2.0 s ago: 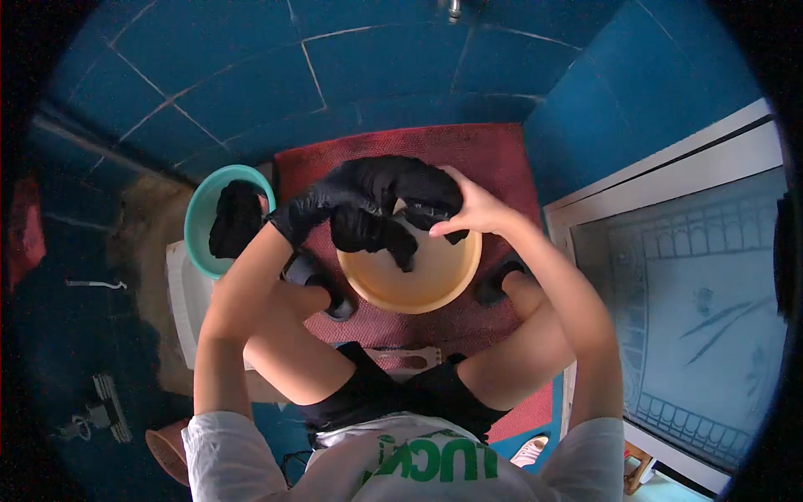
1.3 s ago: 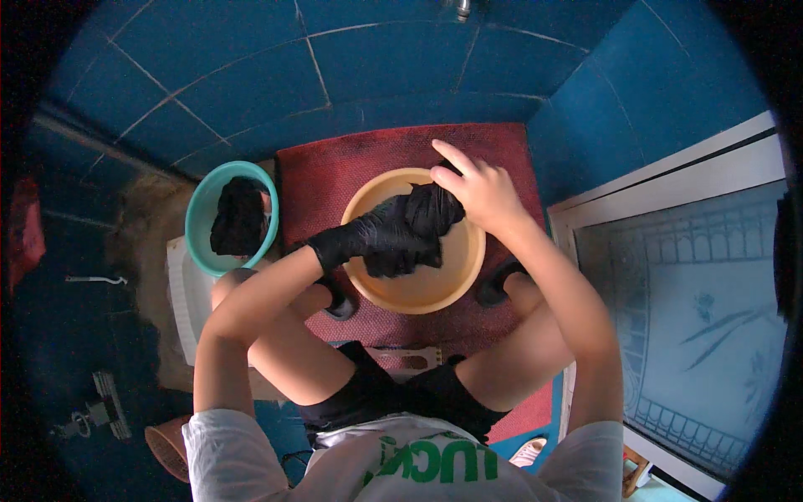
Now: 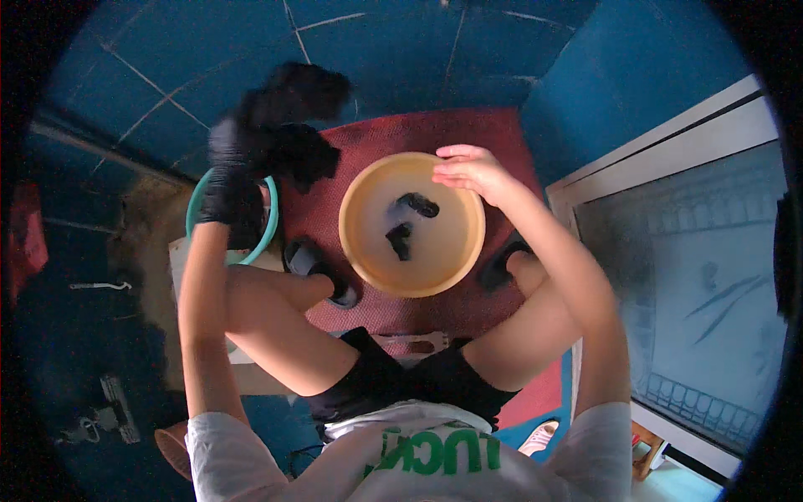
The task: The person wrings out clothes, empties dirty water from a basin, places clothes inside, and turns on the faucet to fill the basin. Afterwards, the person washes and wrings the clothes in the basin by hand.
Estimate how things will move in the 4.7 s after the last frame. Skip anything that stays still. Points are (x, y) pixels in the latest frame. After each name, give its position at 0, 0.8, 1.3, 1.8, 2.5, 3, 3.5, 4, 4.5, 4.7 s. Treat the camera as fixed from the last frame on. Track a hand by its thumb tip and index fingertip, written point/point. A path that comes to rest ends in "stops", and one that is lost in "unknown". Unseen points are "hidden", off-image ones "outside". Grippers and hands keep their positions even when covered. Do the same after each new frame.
large black garment: (292, 123) (229, 199) (228, 208) stops
small black socks: (409, 223) (406, 229) (415, 206) (429, 180) (420, 213) (407, 231) (414, 242) (406, 243) (355, 168) (331, 165)
left hand: (272, 127)/(255, 99) (212, 219)/(206, 207) (330, 172)/(330, 144) (431, 192)/(433, 182) (409, 216)/(424, 195) (403, 221)/(436, 244) (409, 244)/(407, 242) (398, 242)/(402, 234) (362, 184)/(360, 166) (344, 195)/(344, 180)
right hand: (443, 167)/(438, 154) (408, 234)/(411, 216) (422, 205)/(427, 201) (447, 173)/(426, 144) (406, 236)/(413, 207) (410, 227)/(404, 221) (422, 256)/(424, 248) (407, 256)/(410, 240) (467, 201)/(479, 175) (467, 192)/(473, 182)

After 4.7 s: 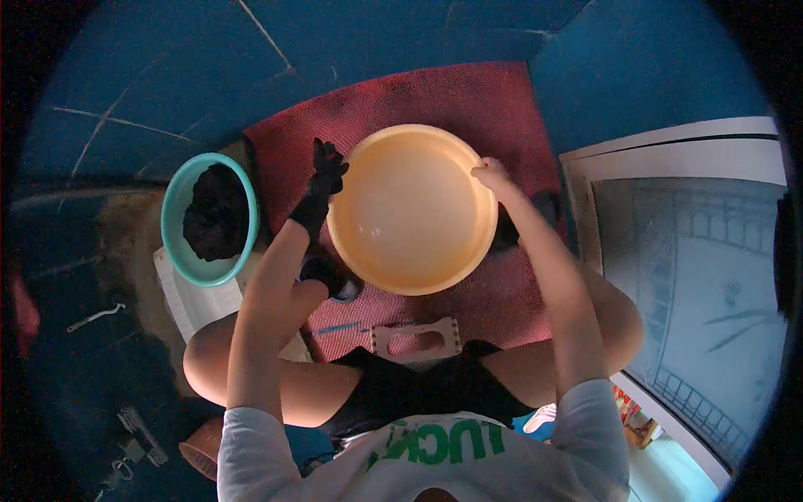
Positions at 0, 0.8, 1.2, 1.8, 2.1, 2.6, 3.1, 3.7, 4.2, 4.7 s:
yellow plastic basin: (413, 210) (415, 237) (423, 243) (414, 258) (415, 263) (426, 263) (429, 273) (421, 260) (425, 245) (422, 232)
small black socks: (326, 154) (310, 187) (313, 197) (300, 225) (300, 233) (317, 233) (313, 235) (293, 246) (288, 246) (278, 247)
left hand: (343, 187)/(342, 169) (321, 205)/(322, 192) (320, 206)/(322, 194) (323, 229)/(325, 229) (331, 242)/(333, 242) (333, 238)/(336, 243) (330, 238)/(335, 236) (315, 258)/(285, 238) (315, 263)/(287, 233) (301, 258)/(293, 246)
right hand: (475, 173)/(481, 162) (487, 203)/(486, 203) (486, 217)/(492, 211) (489, 227)/(497, 219) (494, 229)/(502, 221) (501, 243)/(505, 232) (507, 279)/(515, 270) (498, 292)/(510, 286) (514, 272)/(518, 270) (510, 267)/(516, 261)

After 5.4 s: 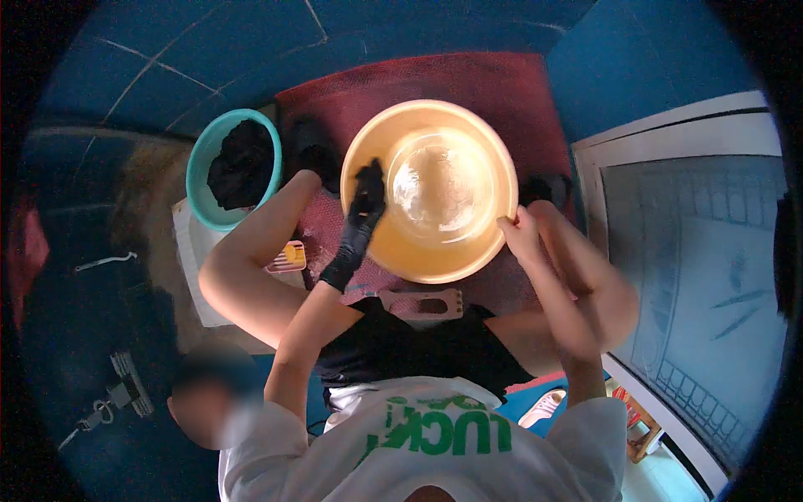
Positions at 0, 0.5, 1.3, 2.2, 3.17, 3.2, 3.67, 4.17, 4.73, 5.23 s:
yellow plastic basin: (429, 191) (461, 145) (465, 141) (451, 146) (452, 147) (452, 146) (443, 145) (395, 134) (444, 143) (445, 138)
large black garment: (241, 164) (241, 164) (280, 157) (258, 159) (246, 152) (244, 151) (203, 139) (162, 97) (454, 143) (430, 130)
small black socks: (370, 177) (420, 136) (420, 136) (420, 136) (420, 136) (420, 136) (420, 136) (420, 136) hidden hidden
pink garment: hidden hidden hidden hidden (204, 157) (204, 157) (152, 119) outside (460, 109) (460, 109)
left hand: (372, 208)/(373, 199) (318, 195)/(317, 178) (282, 200)/(288, 191) (236, 170)/(228, 171) (215, 146)/(210, 140) (214, 143)/(209, 137) (168, 110)/(166, 96) outside (464, 155)/(465, 143) (369, 176)/(374, 162)
right hand: (499, 220)/(503, 214) (508, 207)/(508, 201) (497, 214)/(500, 215) (480, 217)/(484, 217) (484, 209)/(485, 209) (484, 208)/(486, 208) (474, 207)/(475, 206) (473, 209)/(476, 210) (467, 208)/(470, 207) (468, 193)/(460, 190)

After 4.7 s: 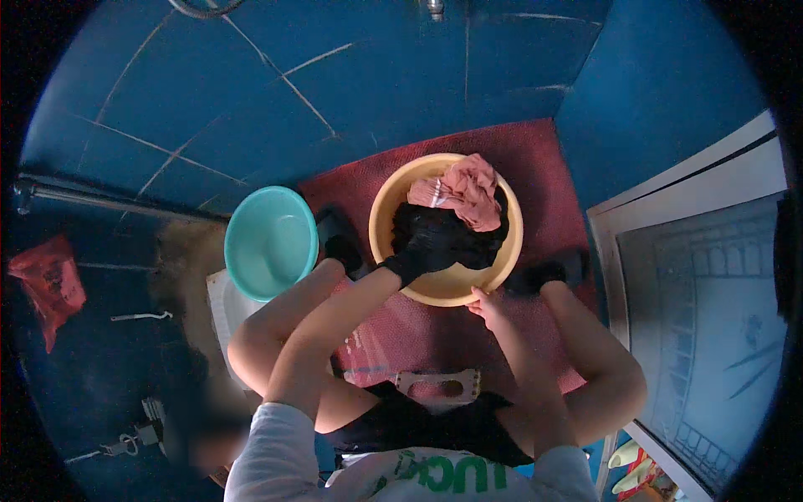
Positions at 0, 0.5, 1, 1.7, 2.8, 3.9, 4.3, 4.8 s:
yellow plastic basin: (445, 230) (447, 223) (442, 222) (430, 215) (450, 230) (461, 227) (465, 227) (450, 226)
large black garment: (449, 233) (461, 219) stops
pink garment: (462, 191) (448, 258) stops
chrome faucet: (435, 8) (435, 8) (435, 8) (435, 8) (435, 8) (426, 38) (445, 37) (432, 37)
left hand: (458, 245)/(459, 233) (376, 267)/(380, 254) (415, 289)/(412, 270) (392, 252)/(379, 240) (411, 262)/(411, 263) (432, 270)/(444, 265) (439, 269)/(450, 264) (426, 270)/(438, 264)
right hand: (472, 289)/(476, 287) (474, 273)/(467, 271) (493, 156)/(493, 148) (444, 268)/(457, 265) (405, 127)/(405, 120) (442, 15)/(437, 6) (459, 16)/(452, 7) (444, 16)/(434, 6)

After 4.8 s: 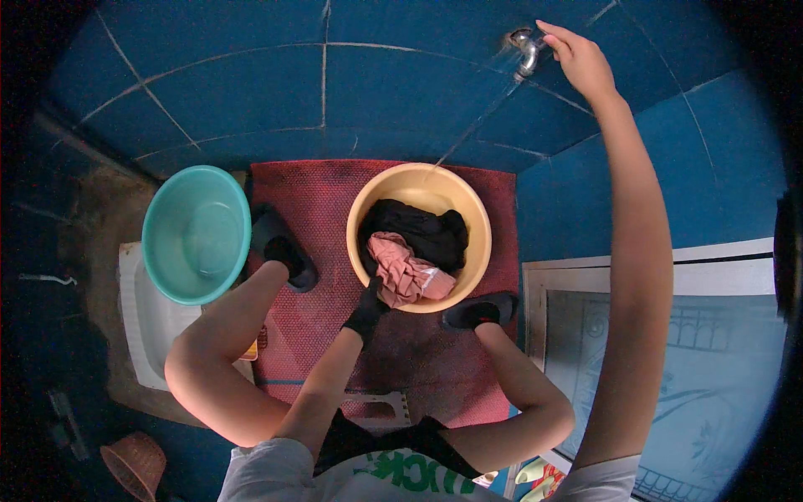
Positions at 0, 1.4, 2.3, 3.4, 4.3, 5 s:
left hand: (377, 276)/(389, 271) (392, 284)/(397, 285) (315, 263)/(319, 262) (343, 349)/(350, 330) (349, 338)/(352, 318) (353, 350)/(359, 332)
right hand: (546, 37)/(538, 21) (561, 47)/(550, 31) (495, 350)/(497, 335) (437, 375)/(439, 357) (434, 361)/(437, 344) (426, 366)/(428, 349)

